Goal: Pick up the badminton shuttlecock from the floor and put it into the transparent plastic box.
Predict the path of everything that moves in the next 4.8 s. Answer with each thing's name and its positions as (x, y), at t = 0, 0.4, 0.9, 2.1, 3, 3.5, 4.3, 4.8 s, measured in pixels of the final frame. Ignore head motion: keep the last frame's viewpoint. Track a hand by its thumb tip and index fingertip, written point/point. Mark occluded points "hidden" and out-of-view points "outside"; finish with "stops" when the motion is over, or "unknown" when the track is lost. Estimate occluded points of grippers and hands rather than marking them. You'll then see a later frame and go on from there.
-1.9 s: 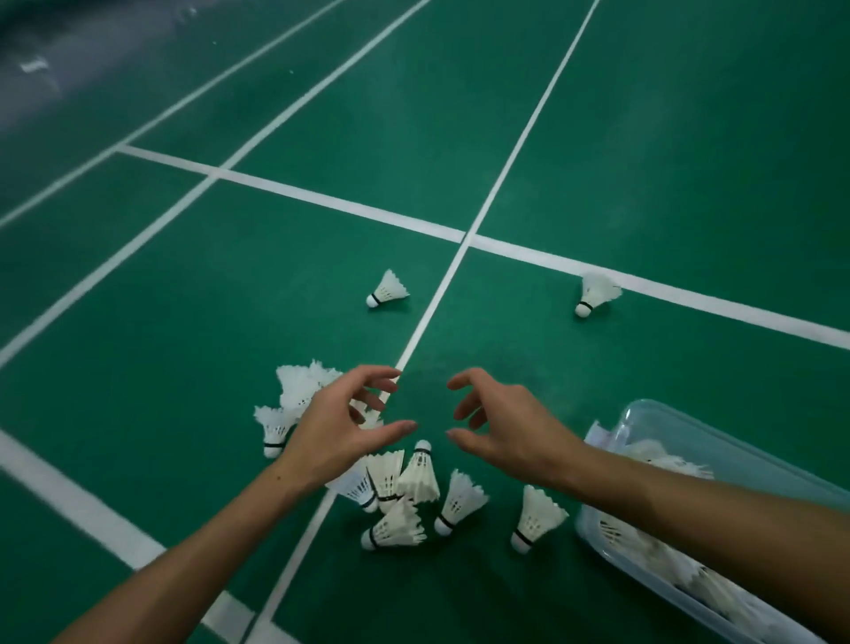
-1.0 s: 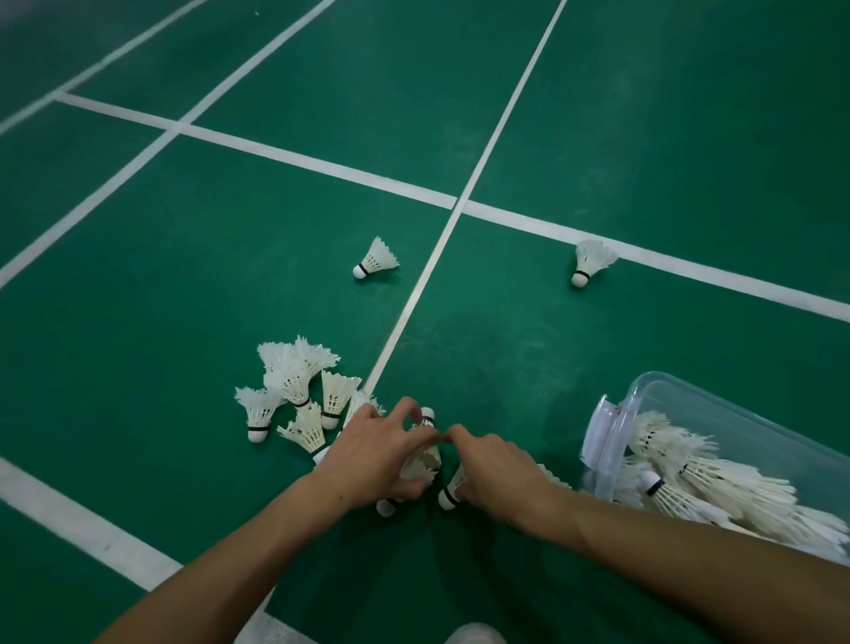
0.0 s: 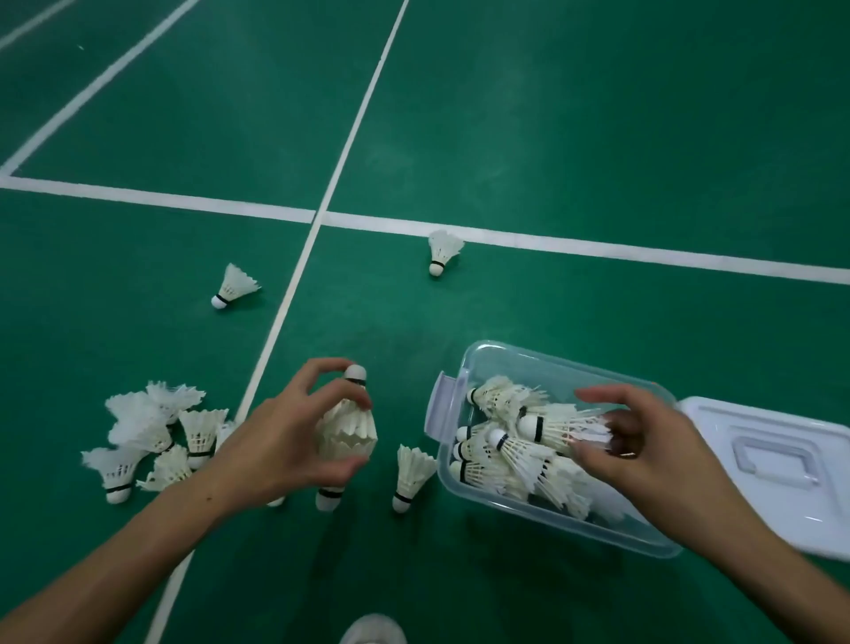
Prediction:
white feather shuttlecock: (563, 428) (498, 467) (509, 467) (509, 467) hidden hidden hidden hidden
white feather shuttlecock: (351, 405) (443, 397) (473, 398) (599, 371) (523, 456) (553, 457) stops
white feather shuttlecock: (337, 467) (417, 453) (437, 450) (507, 416) (470, 412) (480, 419) (550, 424) (560, 447)
white feather shuttlecock: (332, 433) (406, 429) (427, 427) (478, 400) (437, 374) (455, 392) (517, 400) (497, 390)
left hand: (363, 472)/(365, 414) (438, 469)/(447, 408) (459, 471)/(471, 412) (514, 448)/(511, 367) (475, 445)/(476, 368) (483, 451)/(490, 368) (503, 429)/(551, 366) (488, 407)/(526, 356)
right hand: (569, 453)/(574, 406) (492, 479)/(502, 425) (514, 494)/(501, 413) (567, 394)/(567, 377) (517, 471)/(518, 442) (518, 491)/(515, 414) (547, 449)/(566, 406) (562, 479)/(587, 431)

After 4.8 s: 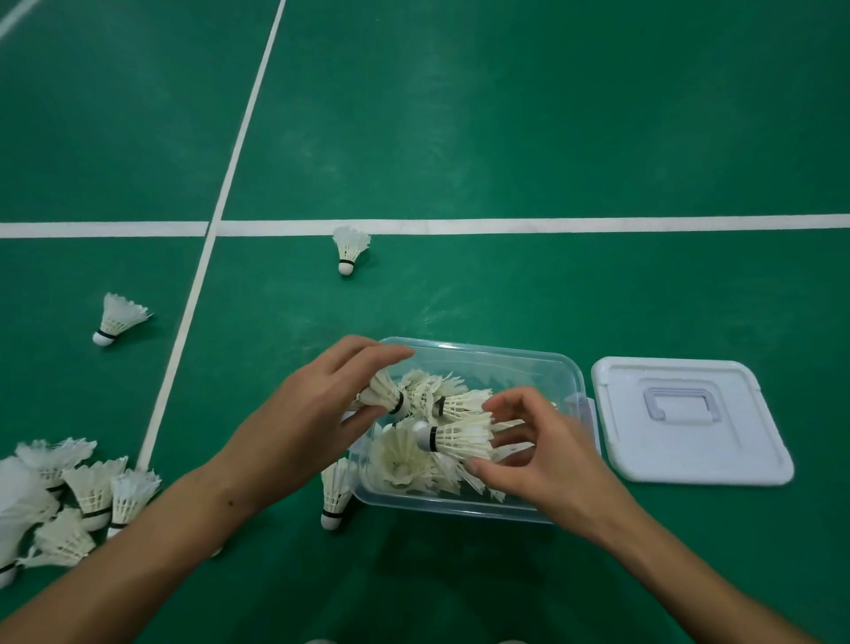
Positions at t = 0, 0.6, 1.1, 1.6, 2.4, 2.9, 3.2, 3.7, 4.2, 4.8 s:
white feather shuttlecock: (457, 437) (439, 452) (435, 465) (435, 465) hidden hidden hidden hidden hidden hidden
white feather shuttlecock: (381, 392) (380, 403) (421, 393) (486, 402) (477, 455) (477, 459) (447, 429) stops
white feather shuttlecock: (336, 494) (336, 494) (336, 494) (336, 494) (336, 494) (336, 494) (336, 494) (336, 494) (289, 466) (226, 429)
bluish-white plastic shuttlecock: hidden hidden hidden hidden (224, 503) (224, 503) (224, 503) (230, 499) (235, 495) (227, 351)
left hand: (381, 409)/(409, 351) (381, 420)/(405, 362) (413, 414)/(457, 312) (469, 422)/(536, 338) (456, 487)/(452, 436) (468, 490)/(471, 426) (442, 474)/(439, 395) (276, 497)/(273, 412) (263, 508)/(255, 449) (246, 361)/(240, 313)
right hand: (464, 469)/(486, 414) (425, 501)/(427, 424) (445, 461)/(453, 353) (467, 430)/(463, 347) (476, 497)/(480, 427) (506, 497)/(506, 466) (478, 452)/(467, 390) (308, 461)/(307, 395) (293, 493)/(266, 429) (245, 422)/(236, 344)

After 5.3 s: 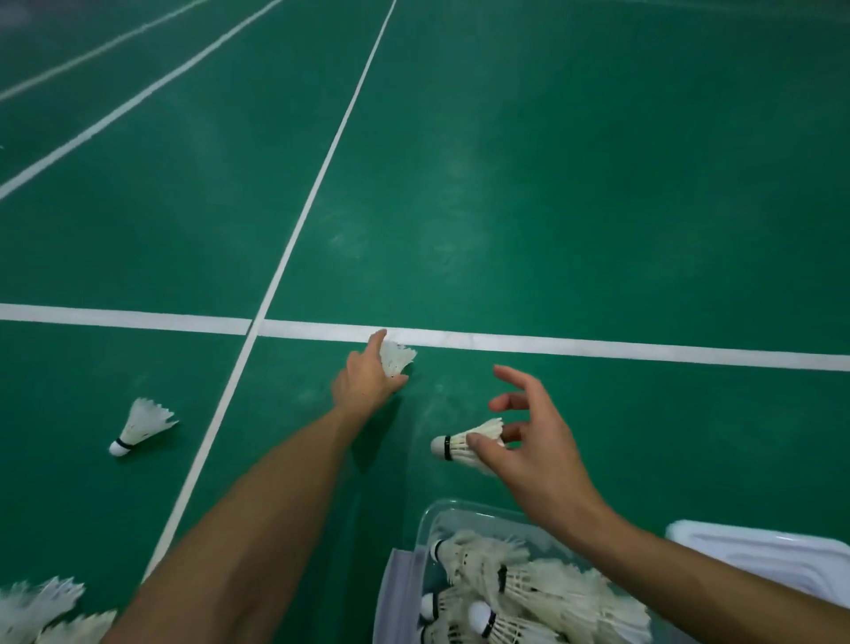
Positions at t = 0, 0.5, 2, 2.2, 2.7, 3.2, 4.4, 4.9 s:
white feather shuttlecock: (469, 444) (544, 512) (540, 628) outside hidden hidden hidden hidden
bluish-white plastic shuttlecock: (319, 447) (381, 402) (406, 601) (424, 589) (407, 600) (436, 618) (497, 581) (495, 580)
white feather shuttlecock: (394, 357) (409, 370) (464, 580) (471, 566) (471, 580) (470, 577) (464, 580) hidden
left hand: (406, 376)/(380, 332) (413, 395)/(386, 330) (439, 617)/(451, 542) (467, 612)/(471, 536) (458, 630)/(437, 513) outside/(483, 532) (470, 628)/(466, 526) (480, 612)/(476, 540)
right hand: (473, 437)/(494, 370) (557, 525)/(581, 445) (479, 639)/(488, 574) (502, 606)/(501, 588) (486, 609)/(474, 590) (489, 627)/(482, 578) (511, 602)/(509, 594) (510, 608)/(510, 602)

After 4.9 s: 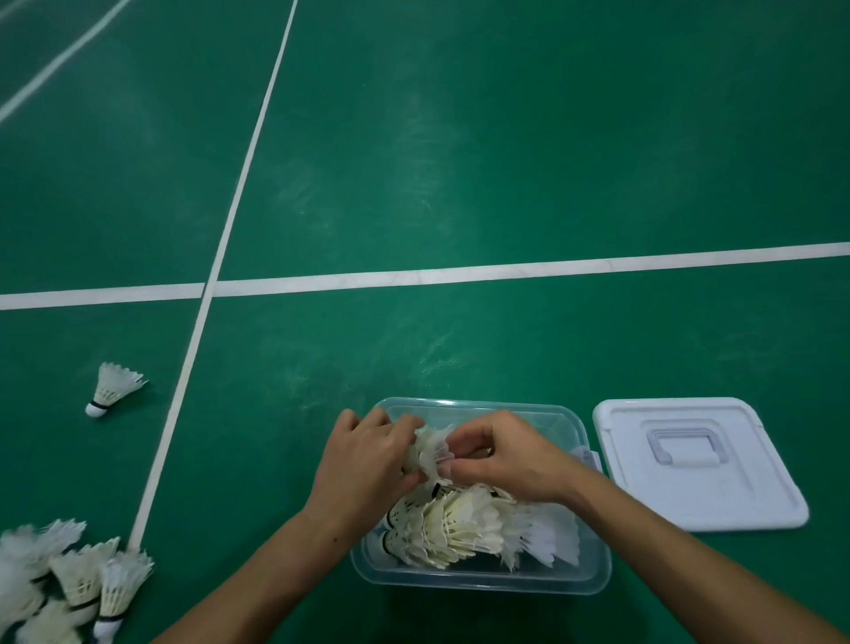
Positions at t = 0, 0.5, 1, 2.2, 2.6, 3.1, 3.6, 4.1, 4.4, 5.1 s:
white feather shuttlecock: (120, 592) (120, 592) hidden (81, 580) (267, 466) (501, 415) (455, 440) (465, 449) hidden hidden
white feather shuttlecock: (82, 579) (82, 579) hidden (48, 582) (230, 445) (390, 436) (424, 445) (418, 444) (436, 448) (533, 411)
white feather shuttlecock: (50, 625) (50, 625) (50, 625) (90, 625) (224, 531) (358, 511) (398, 508) (377, 518) (379, 517) (395, 516)
left hand: (425, 481)/(417, 428) (408, 449)/(377, 373) (129, 503)/(84, 438) (93, 606)/(55, 535) (249, 484)/(222, 481) (397, 470)/(373, 470) (440, 459)/(429, 452) (436, 455)/(424, 439) (446, 459)/(435, 428) (458, 467)/(457, 413)
right hand: (442, 467)/(444, 465) (427, 428)/(438, 389) (129, 509)/(158, 428) (100, 587)/(103, 570) (271, 489)/(247, 444) (506, 427)/(507, 385) (461, 453)/(465, 412) (490, 452)/(495, 402) (447, 465)/(442, 441) (557, 431)/(563, 428)

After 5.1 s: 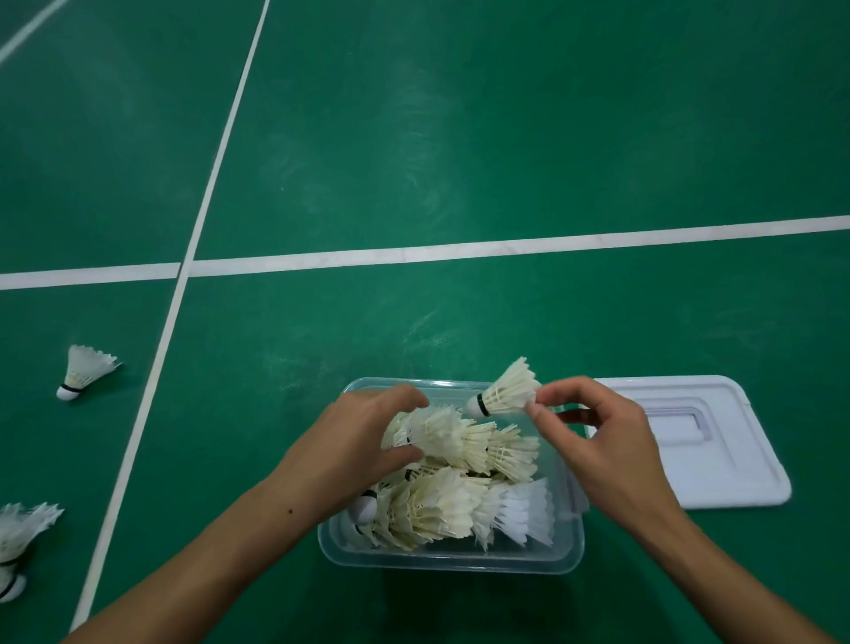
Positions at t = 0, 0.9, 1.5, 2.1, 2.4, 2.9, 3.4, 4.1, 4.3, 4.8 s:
white feather shuttlecock: (506, 390) (462, 425) hidden hidden hidden hidden hidden hidden hidden hidden
white feather shuttlecock: (367, 498) (390, 486) (434, 433) (541, 398) (515, 416) (497, 420) (497, 417) hidden hidden hidden
left hand: (429, 448)/(429, 394) (440, 438)/(442, 392) (489, 467)/(498, 324) (468, 420)/(457, 382) (477, 443)/(470, 405) (493, 427)/(479, 405) (480, 441)/(469, 400) (232, 423)/(209, 373) (32, 500)/(4, 457) outside
right hand: (531, 411)/(536, 408) (470, 439)/(477, 434) (469, 437)/(465, 390) (570, 409)/(569, 410) (537, 425)/(541, 429) (508, 420)/(522, 400) (505, 433)/(521, 396) (296, 438)/(320, 363) (114, 472)/(152, 393) (9, 531)/(28, 481)

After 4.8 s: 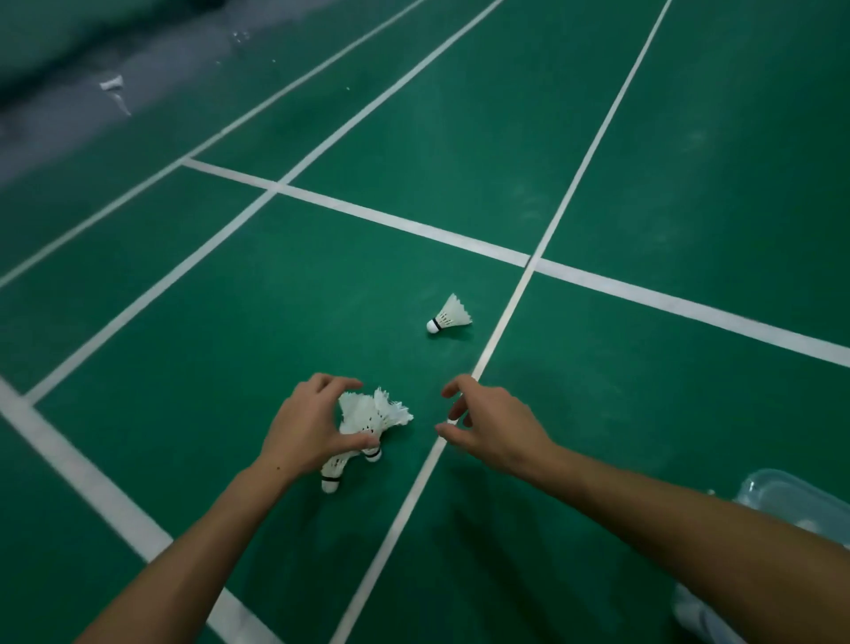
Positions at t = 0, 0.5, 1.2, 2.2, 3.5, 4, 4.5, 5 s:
white feather shuttlecock: (389, 413) (385, 410) (637, 425) (808, 573) outside hidden hidden hidden
white feather shuttlecock: (364, 433) (370, 439) (568, 409) (828, 506) outside outside outside hidden
white feather shuttlecock: (355, 406) (350, 418) (534, 400) (739, 475) (842, 525) (798, 495) outside outside
left hand: (380, 445)/(361, 387) (363, 452)/(353, 426) (562, 434)/(551, 418) (809, 536)/(786, 508) outside (840, 540)/outside outside outside
right hand: (435, 426)/(445, 393) (396, 412)/(385, 383) (652, 434)/(663, 378) (805, 588)/(831, 540) outside outside outside outside

